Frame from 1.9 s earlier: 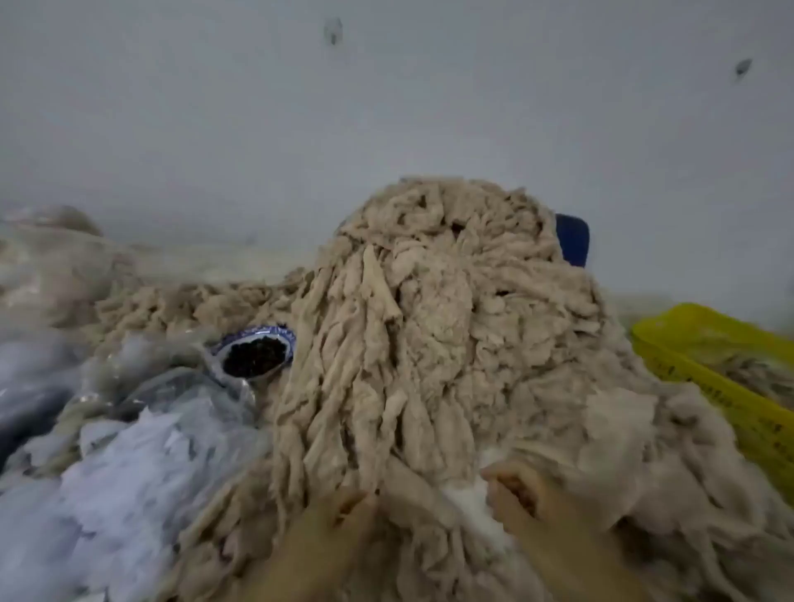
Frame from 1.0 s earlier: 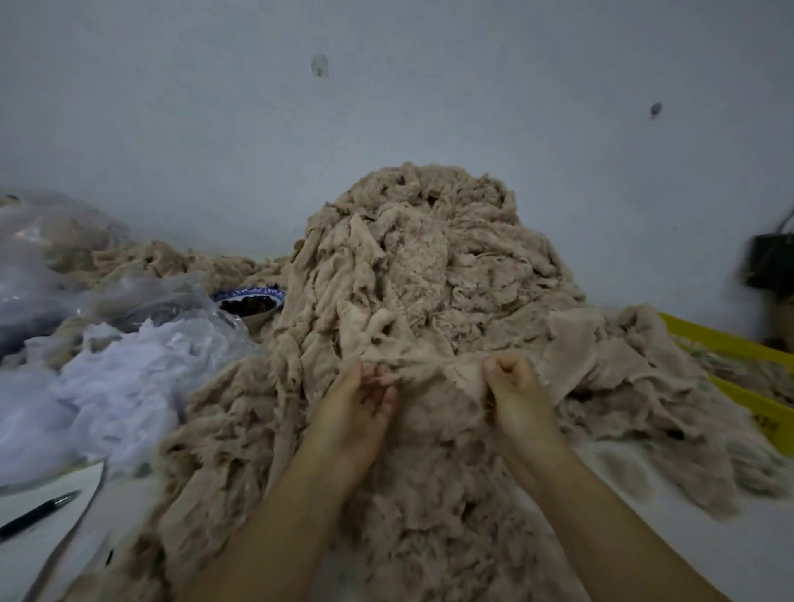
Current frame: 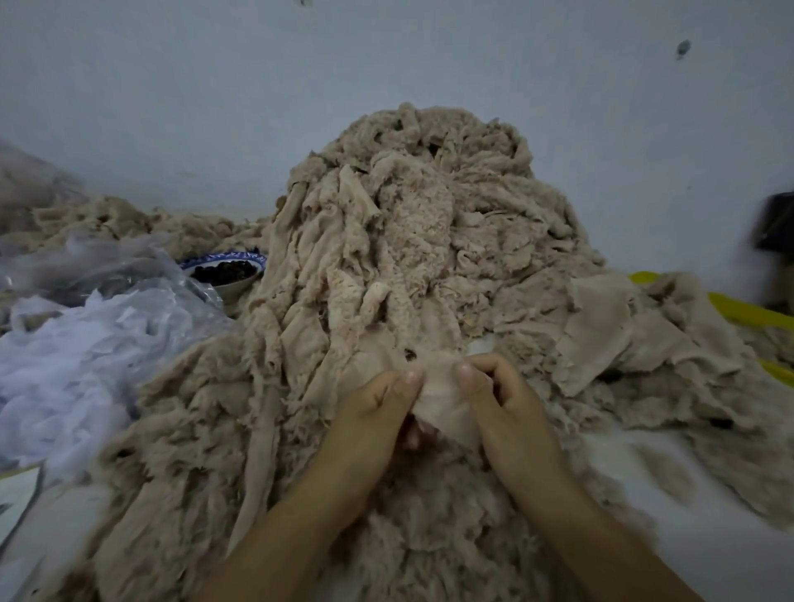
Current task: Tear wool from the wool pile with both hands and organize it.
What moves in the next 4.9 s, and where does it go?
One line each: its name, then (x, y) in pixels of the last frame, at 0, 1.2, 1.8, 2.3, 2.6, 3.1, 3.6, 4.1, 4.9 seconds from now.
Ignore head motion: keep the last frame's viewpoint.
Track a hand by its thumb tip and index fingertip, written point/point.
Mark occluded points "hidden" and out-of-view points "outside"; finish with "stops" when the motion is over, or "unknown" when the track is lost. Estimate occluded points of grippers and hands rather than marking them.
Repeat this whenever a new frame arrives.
beige wool piece: (440, 397) (452, 385) (465, 396) (405, 362) (399, 352) (459, 367) (478, 385) (412, 384) (340, 350)
left hand: (419, 368)/(429, 410) (435, 379)/(450, 384) (421, 352)/(451, 390) (353, 336)/(401, 334) (296, 321)/(343, 309) (380, 357)/(387, 341) (447, 402)/(445, 419) (371, 345)/(415, 346) (315, 331)/(357, 322)
right hand: (458, 362)/(447, 379) (475, 356)/(474, 346) (522, 346)/(497, 333) (440, 385)/(429, 350) (497, 387)/(492, 367) (552, 357)/(539, 335) (539, 343)/(528, 329) (432, 392)/(401, 402) (508, 355)/(484, 359)

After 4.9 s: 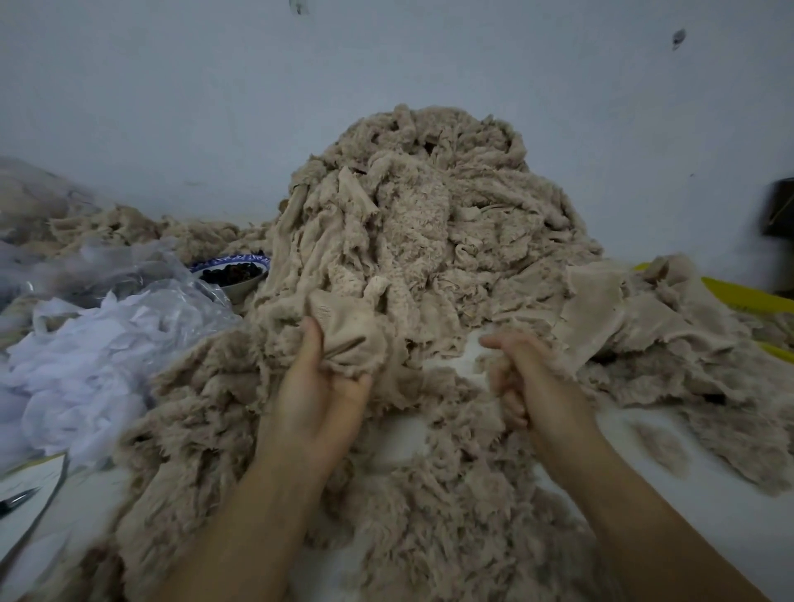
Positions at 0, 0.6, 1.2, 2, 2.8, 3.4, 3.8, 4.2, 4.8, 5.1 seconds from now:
beige wool piece: (341, 338) (339, 352) (418, 382) (426, 362) (580, 290) (572, 303) hidden hidden hidden hidden
long beige wool strip: hidden hidden hidden hidden hidden hidden (498, 405) (465, 393) (438, 384) (492, 341)
left hand: (317, 320)/(356, 311) (308, 328)/(326, 316) (426, 356)/(423, 415) (381, 340)/(405, 337) (505, 316)/(511, 323) (519, 318)/(536, 314) (519, 395)/(522, 399) (468, 349)/(470, 364) (422, 360)/(416, 367) (509, 350)/(504, 345)
right hand: (501, 336)/(478, 341) (471, 345)/(464, 383) (417, 377)/(428, 387) (481, 346)/(459, 363) (593, 299)/(579, 300) (597, 298)/(586, 297) (524, 344)/(509, 354) (489, 379)/(488, 383) (466, 383)/(449, 377) (512, 335)/(494, 340)

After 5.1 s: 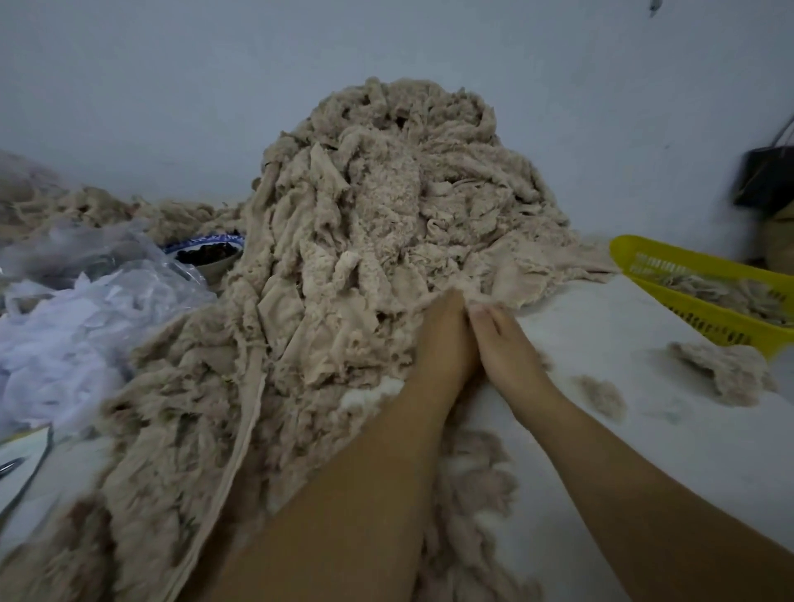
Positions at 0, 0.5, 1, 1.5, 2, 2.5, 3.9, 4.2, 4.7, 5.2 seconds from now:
long beige wool strip: (457, 310) (440, 339) (449, 362) (456, 358) (448, 315) (423, 327) (425, 338) (386, 344) (410, 284) (400, 348)
left hand: (472, 318)/(469, 314) (448, 342)/(452, 326) (440, 334)/(448, 327) (456, 288)/(471, 299) (385, 289)/(409, 295) (367, 284)/(406, 301) (426, 300)/(438, 321) (329, 313)/(336, 306) (244, 304)/(253, 284) (391, 309)/(406, 313)
right hand: (473, 303)/(458, 309) (456, 319)/(457, 356) (454, 348)/(461, 363) (456, 317)/(445, 319) (513, 290)/(506, 275) (434, 337)/(421, 343) (438, 307)/(449, 339) (403, 342)/(442, 365) (496, 301)/(513, 325) (414, 341)/(430, 363)

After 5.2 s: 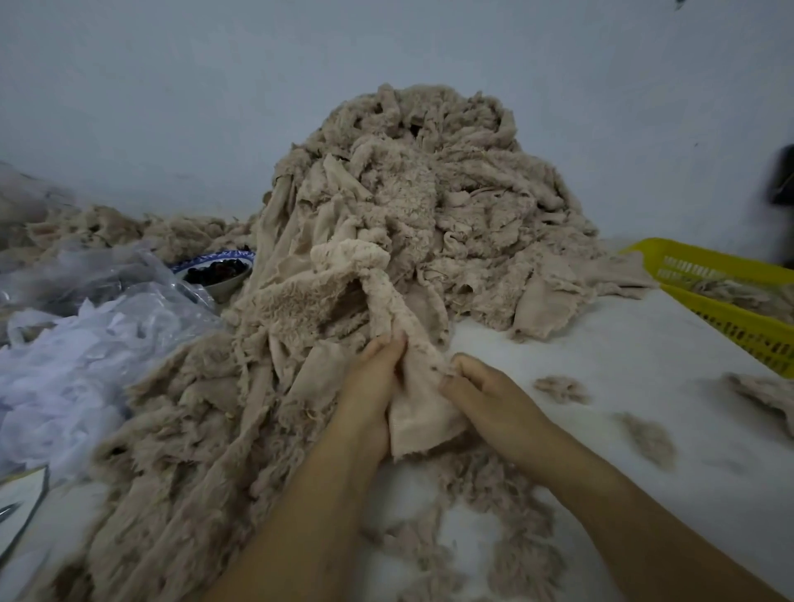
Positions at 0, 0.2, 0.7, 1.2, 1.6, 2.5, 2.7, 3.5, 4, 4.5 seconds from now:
long beige wool strip: (416, 379) (427, 376) (485, 375) (410, 370) (458, 340) (420, 361) (408, 360) (438, 318) (415, 299) (429, 333)
left hand: (406, 335)/(422, 338) (393, 327)/(419, 335) (530, 405)/(509, 436) (372, 310)/(370, 324) (494, 353)/(500, 371) (421, 317)/(439, 324) (385, 297)/(402, 316) (464, 322)/(461, 360) (276, 322)/(295, 306) (432, 323)/(453, 344)
right hand: (431, 373)/(449, 398) (436, 355)/(422, 377) (477, 336)/(473, 362) (413, 384)/(449, 403) (490, 322)/(457, 358) (400, 372)/(432, 413) (407, 401)/(450, 423) (491, 315)/(438, 331) (563, 300)/(538, 304) (432, 349)/(428, 338)

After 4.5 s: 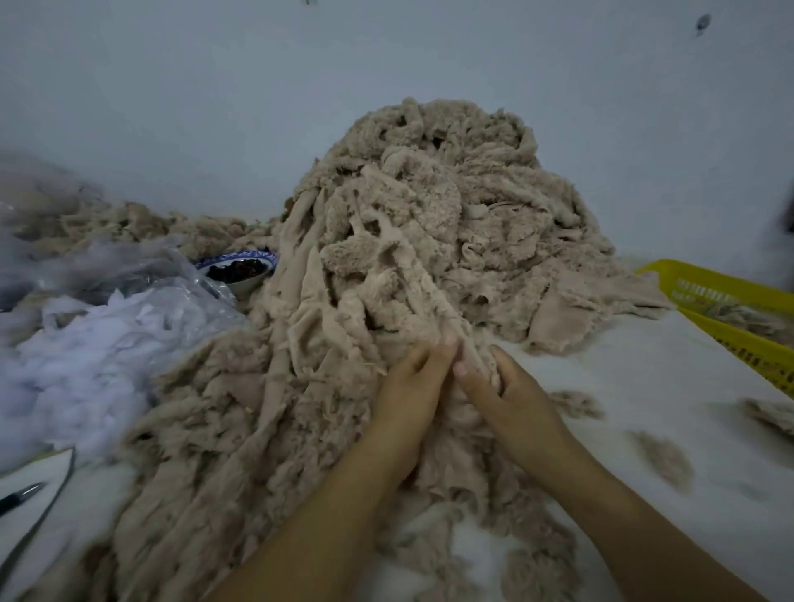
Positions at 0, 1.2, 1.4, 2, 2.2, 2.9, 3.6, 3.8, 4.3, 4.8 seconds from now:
long beige wool strip: (453, 341) (381, 348) (390, 359) (392, 361) (410, 371) (385, 367) (428, 376) (419, 386) (395, 357) (433, 346)
left hand: (456, 331)/(476, 354) (339, 307)/(378, 315) (377, 312)/(394, 328) (339, 299)/(367, 303) (405, 341)/(398, 375) (392, 328)/(407, 341) (470, 398)/(432, 417) (434, 336)/(456, 363) (364, 309)/(392, 318) (457, 353)/(473, 383)
right hand: (456, 358)/(450, 347) (423, 320)/(408, 317) (428, 328)/(409, 330) (489, 325)/(472, 345) (432, 305)/(418, 325) (383, 342)/(377, 387) (436, 333)/(416, 351) (442, 329)/(425, 349) (435, 336)/(420, 370) (453, 324)/(433, 330)

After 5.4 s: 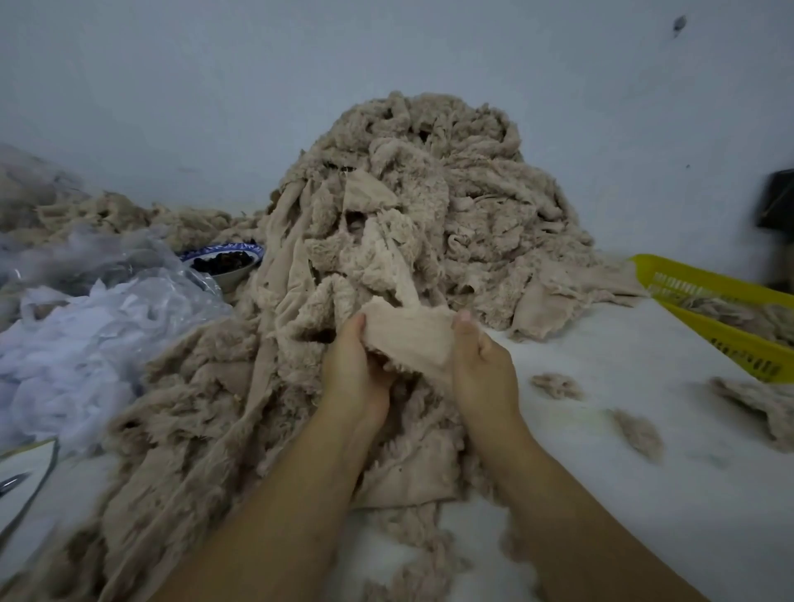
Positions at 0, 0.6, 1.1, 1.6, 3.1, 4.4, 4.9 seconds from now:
long beige wool strip: (409, 335) (433, 349) (412, 357) (423, 359) (435, 346) (381, 344) (395, 324)
left hand: (370, 314)/(392, 315) (405, 330)/(436, 323) (408, 321)/(425, 331) (395, 312)/(424, 322) (336, 287)/(394, 311) (321, 316)/(331, 322) (350, 286)/(383, 297)
right hand: (459, 309)/(445, 348) (454, 317)/(433, 333) (408, 346)/(402, 363) (441, 327)/(424, 336) (487, 313)/(462, 323) (412, 361)/(438, 382) (455, 324)/(479, 357)

